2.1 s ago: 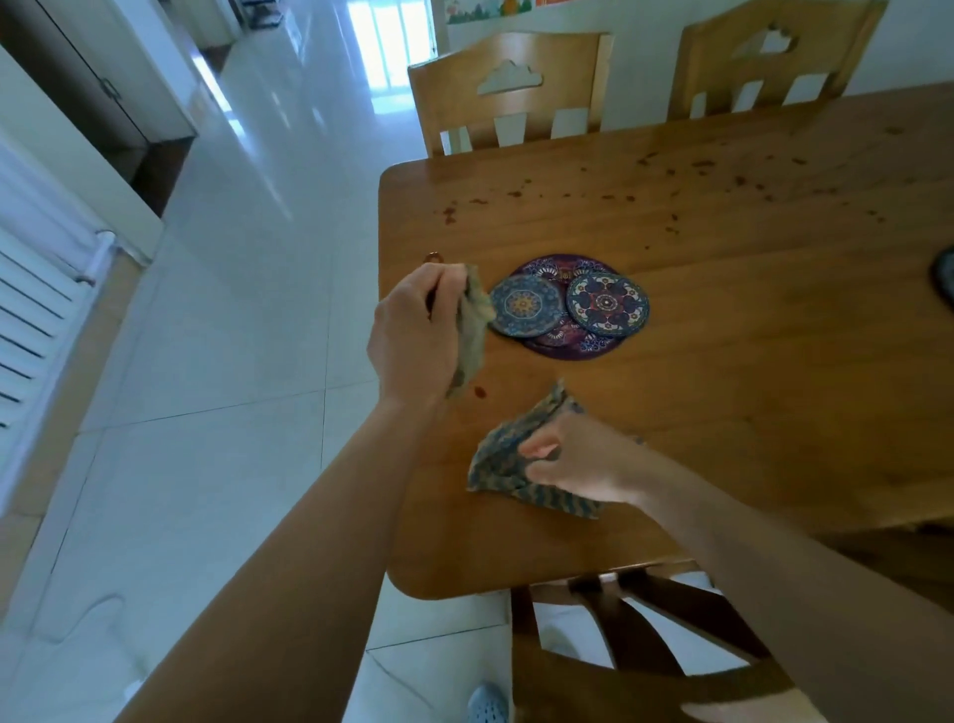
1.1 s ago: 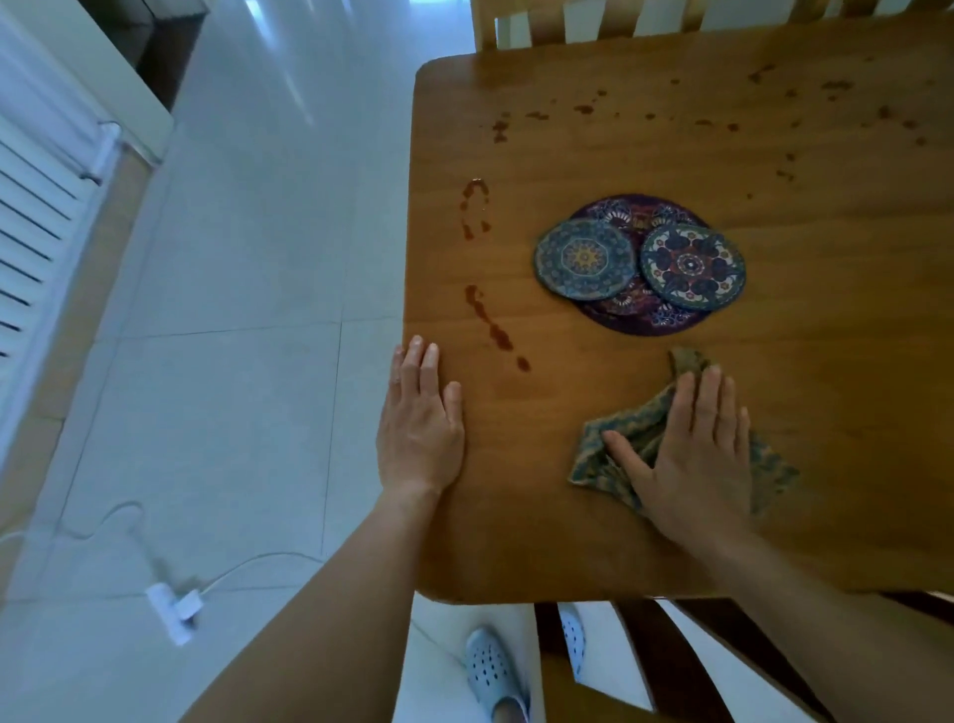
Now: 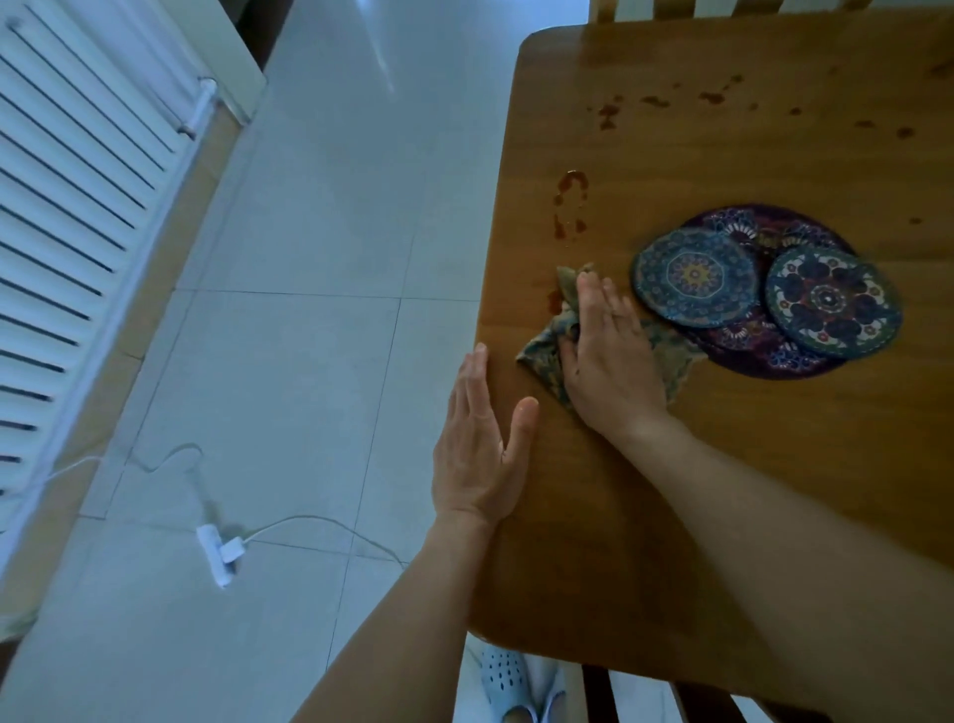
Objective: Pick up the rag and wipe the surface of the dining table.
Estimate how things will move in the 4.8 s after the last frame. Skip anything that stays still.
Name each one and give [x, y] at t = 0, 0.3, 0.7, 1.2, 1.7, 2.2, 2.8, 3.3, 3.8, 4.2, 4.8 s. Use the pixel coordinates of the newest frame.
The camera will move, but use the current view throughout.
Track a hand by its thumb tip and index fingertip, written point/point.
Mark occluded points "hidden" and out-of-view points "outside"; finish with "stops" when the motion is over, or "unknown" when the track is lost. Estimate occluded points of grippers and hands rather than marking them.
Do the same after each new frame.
green patterned rag: [596, 346] [556, 346] [591, 467] [660, 421] [537, 519] [729, 449] [591, 416] [577, 270] [592, 233] [607, 183] [598, 75]
left hand: [531, 396]/[480, 339] [530, 393]/[477, 340] [522, 396]/[485, 348] [516, 389]/[501, 359] [531, 403]/[514, 366] [541, 420]/[538, 375] [516, 402]/[548, 378] [525, 248]/[548, 261] [538, 139]/[560, 132] [582, 77]/[591, 74] [580, 43]/[591, 44]
right hand: [568, 333]/[586, 277] [527, 351]/[508, 299] [554, 473]/[518, 427] [643, 428]/[654, 381] [539, 560]/[525, 498] [705, 461]/[758, 431] [569, 409]/[627, 384] [549, 274]/[598, 250] [580, 233]/[630, 228] [573, 155]/[640, 189] [585, 76]/[610, 62]

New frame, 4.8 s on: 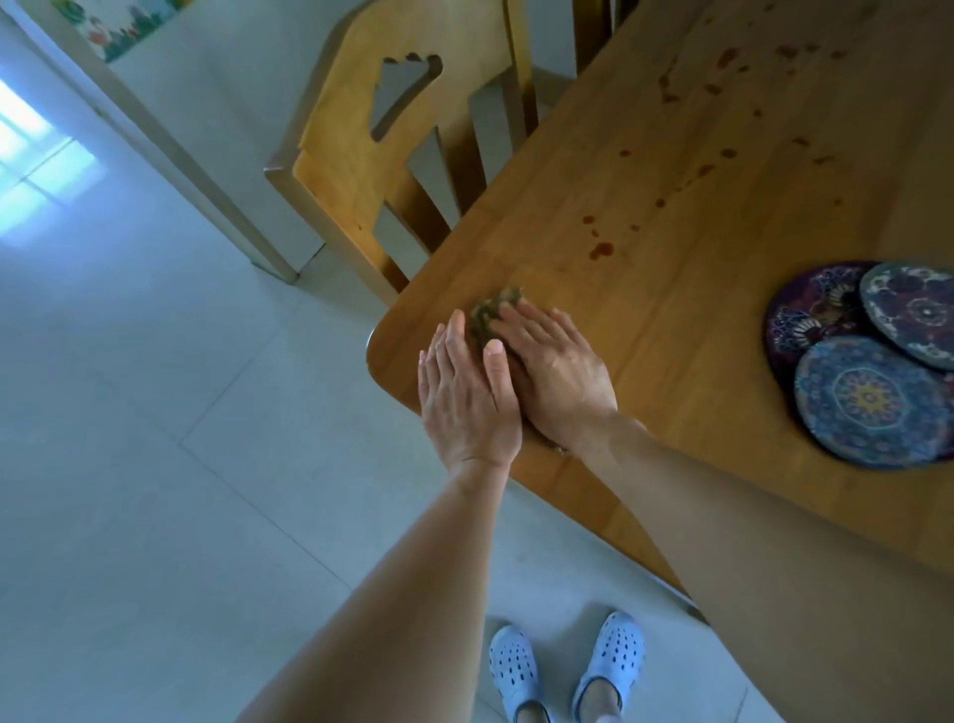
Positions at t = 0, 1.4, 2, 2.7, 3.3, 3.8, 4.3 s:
green patterned rag: [507, 335] [576, 401] [506, 366] [756, 482] [575, 423] [678, 314] [635, 198]
left hand: [488, 340]/[456, 316] [485, 342]/[458, 315] [483, 352]/[458, 318] [509, 355]/[486, 320] [517, 359]/[490, 322] [488, 308]/[478, 287] [489, 265]/[479, 250]
right hand: [504, 351]/[495, 313] [576, 419]/[544, 397] [483, 379]/[464, 336] [755, 496]/[740, 457] [569, 450]/[559, 406] [679, 322]/[682, 285] [635, 179]/[644, 160]

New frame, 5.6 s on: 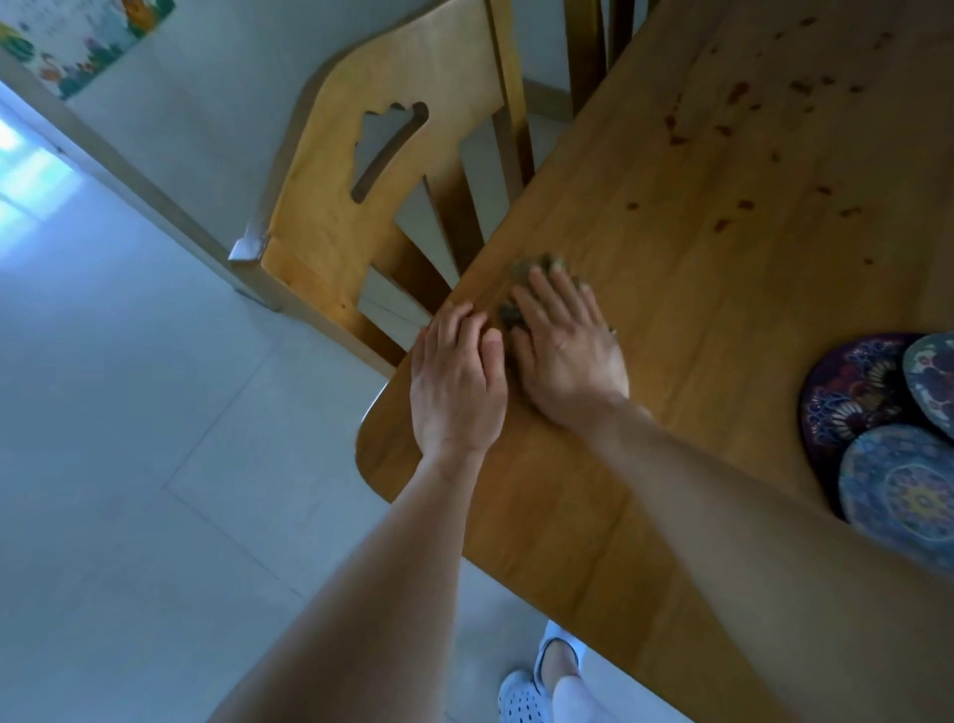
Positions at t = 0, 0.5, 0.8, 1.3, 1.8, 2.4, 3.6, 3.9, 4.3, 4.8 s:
green patterned rag: [543, 306] [645, 342] [573, 304] [645, 350] [536, 325] [738, 329] [593, 267] [718, 282] [670, 196] [684, 263]
left hand: [487, 329]/[482, 313] [505, 350]/[480, 316] [497, 340]/[483, 316] [509, 348]/[480, 317] [504, 332]/[493, 309] [578, 242]/[568, 213] [570, 221]/[559, 183] [567, 227]/[564, 186] [578, 220]/[565, 192] [592, 213]/[569, 193]
right hand: [519, 324]/[522, 283] [633, 360]/[634, 317] [543, 320]/[555, 277] [633, 384]/[628, 336] [515, 363]/[510, 316] [712, 330]/[751, 299] [585, 265]/[570, 234] [771, 229]/[791, 185] [651, 198]/[664, 176] [669, 289]/[669, 256]

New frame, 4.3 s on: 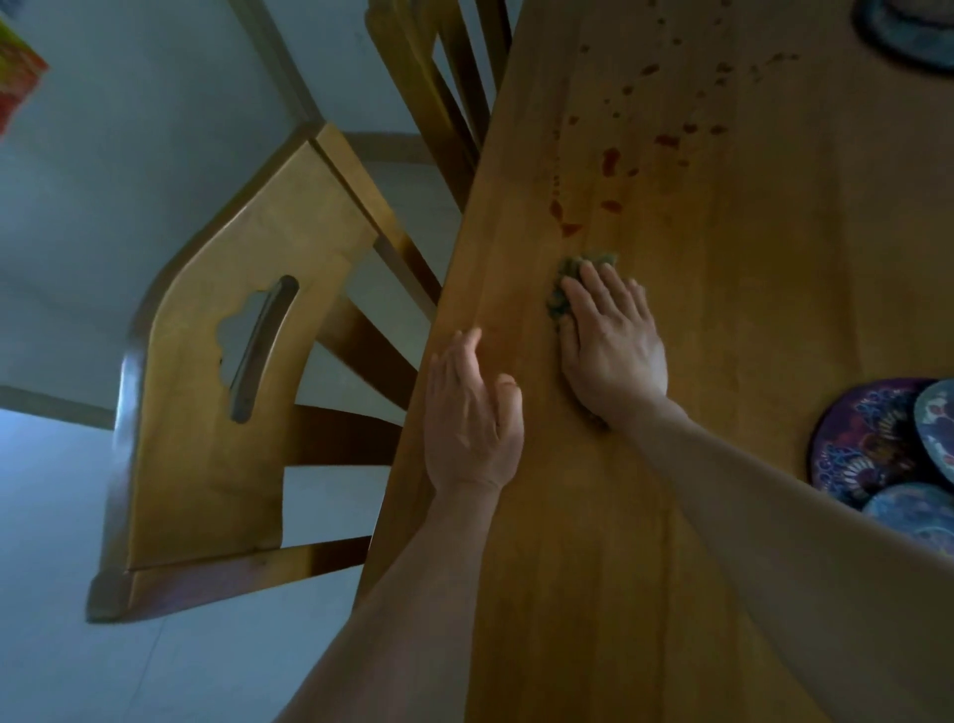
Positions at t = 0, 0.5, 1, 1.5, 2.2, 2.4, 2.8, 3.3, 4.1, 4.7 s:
green patterned rag: [587, 306] [626, 381] [626, 315] [589, 386] [558, 398] [565, 375] [592, 331] [563, 276] [713, 236] [739, 200]
left hand: [502, 369]/[477, 327] [514, 360]/[482, 327] [520, 363]/[486, 330] [529, 377]/[499, 322] [532, 376]/[508, 333] [528, 356]/[511, 343] [479, 341]/[479, 343] [578, 272]/[602, 267] [679, 261]/[739, 237] [703, 220]/[765, 199]
right hand: [567, 309]/[572, 275] [620, 412]/[607, 367] [611, 332]/[615, 292] [558, 411]/[583, 371] [503, 400]/[565, 366] [510, 370]/[576, 341] [562, 312]/[613, 304] [612, 250]/[658, 240] [647, 326]/[704, 324] [649, 325]/[707, 327]

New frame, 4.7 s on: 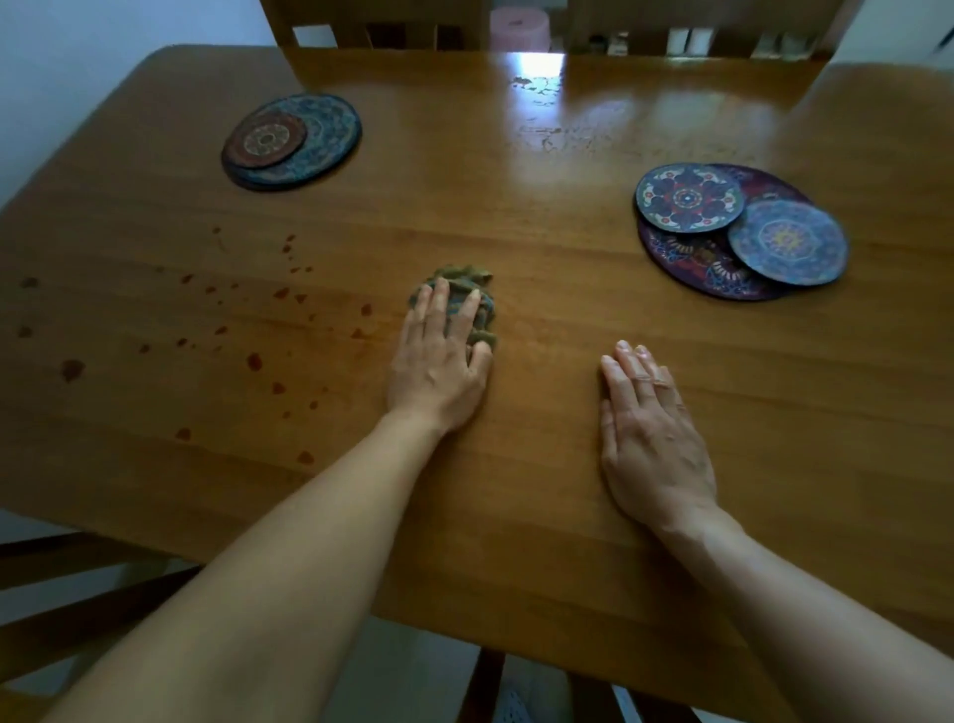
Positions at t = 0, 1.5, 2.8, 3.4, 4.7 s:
green patterned rag: [456, 307] [528, 387] [400, 339] [366, 327] [390, 277]
left hand: [479, 339]/[468, 287] [545, 445]/[547, 392] [426, 372]/[415, 324] [309, 281]/[291, 248] [410, 285]/[407, 250]
right hand: [608, 403]/[611, 353] [609, 406]/[610, 357] [455, 369]/[459, 323] [455, 366]/[457, 322] [479, 368]/[478, 330]

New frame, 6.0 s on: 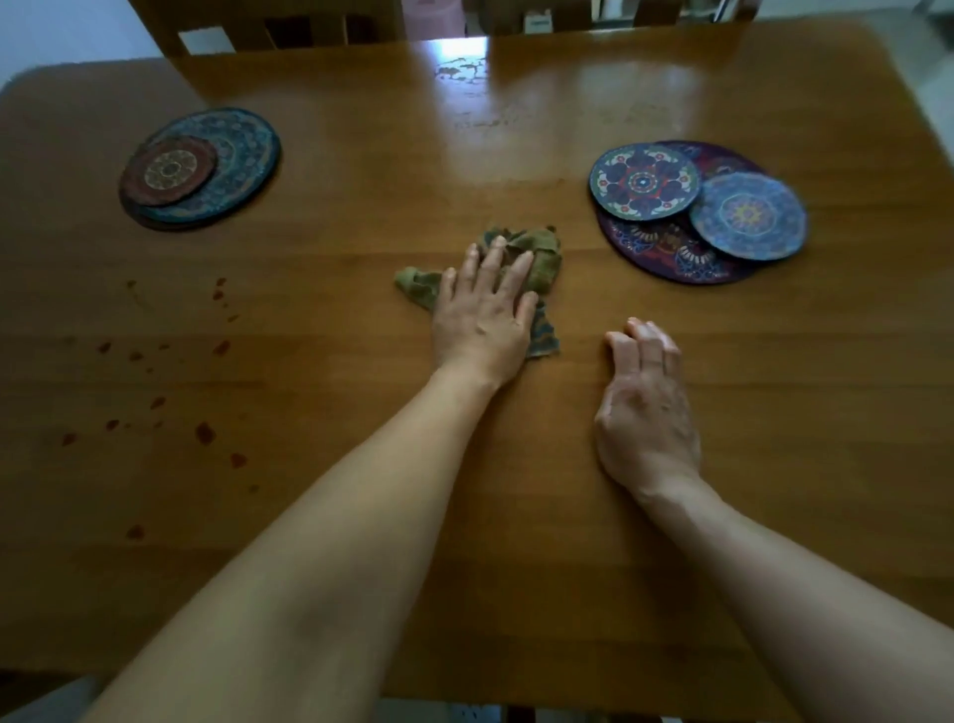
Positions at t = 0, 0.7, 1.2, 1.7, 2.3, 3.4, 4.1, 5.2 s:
green patterned rag: [499, 280] [419, 365] [490, 457] [274, 488] [143, 435] [259, 341] [306, 370] [175, 500]
left hand: [529, 295]/[524, 254] [448, 371]/[444, 328] [509, 483]/[511, 425] [301, 487]/[277, 438] [173, 405]/[127, 393] [316, 333]/[271, 297] [153, 380]/[161, 352] [50, 522]/outside
right hand: [624, 378]/[613, 337] [624, 376]/[610, 339] [620, 378]/[613, 339] [395, 408]/[385, 368] [375, 406]/[366, 368] [374, 405]/[370, 371] [382, 408]/[374, 373] [137, 565]/[121, 506]

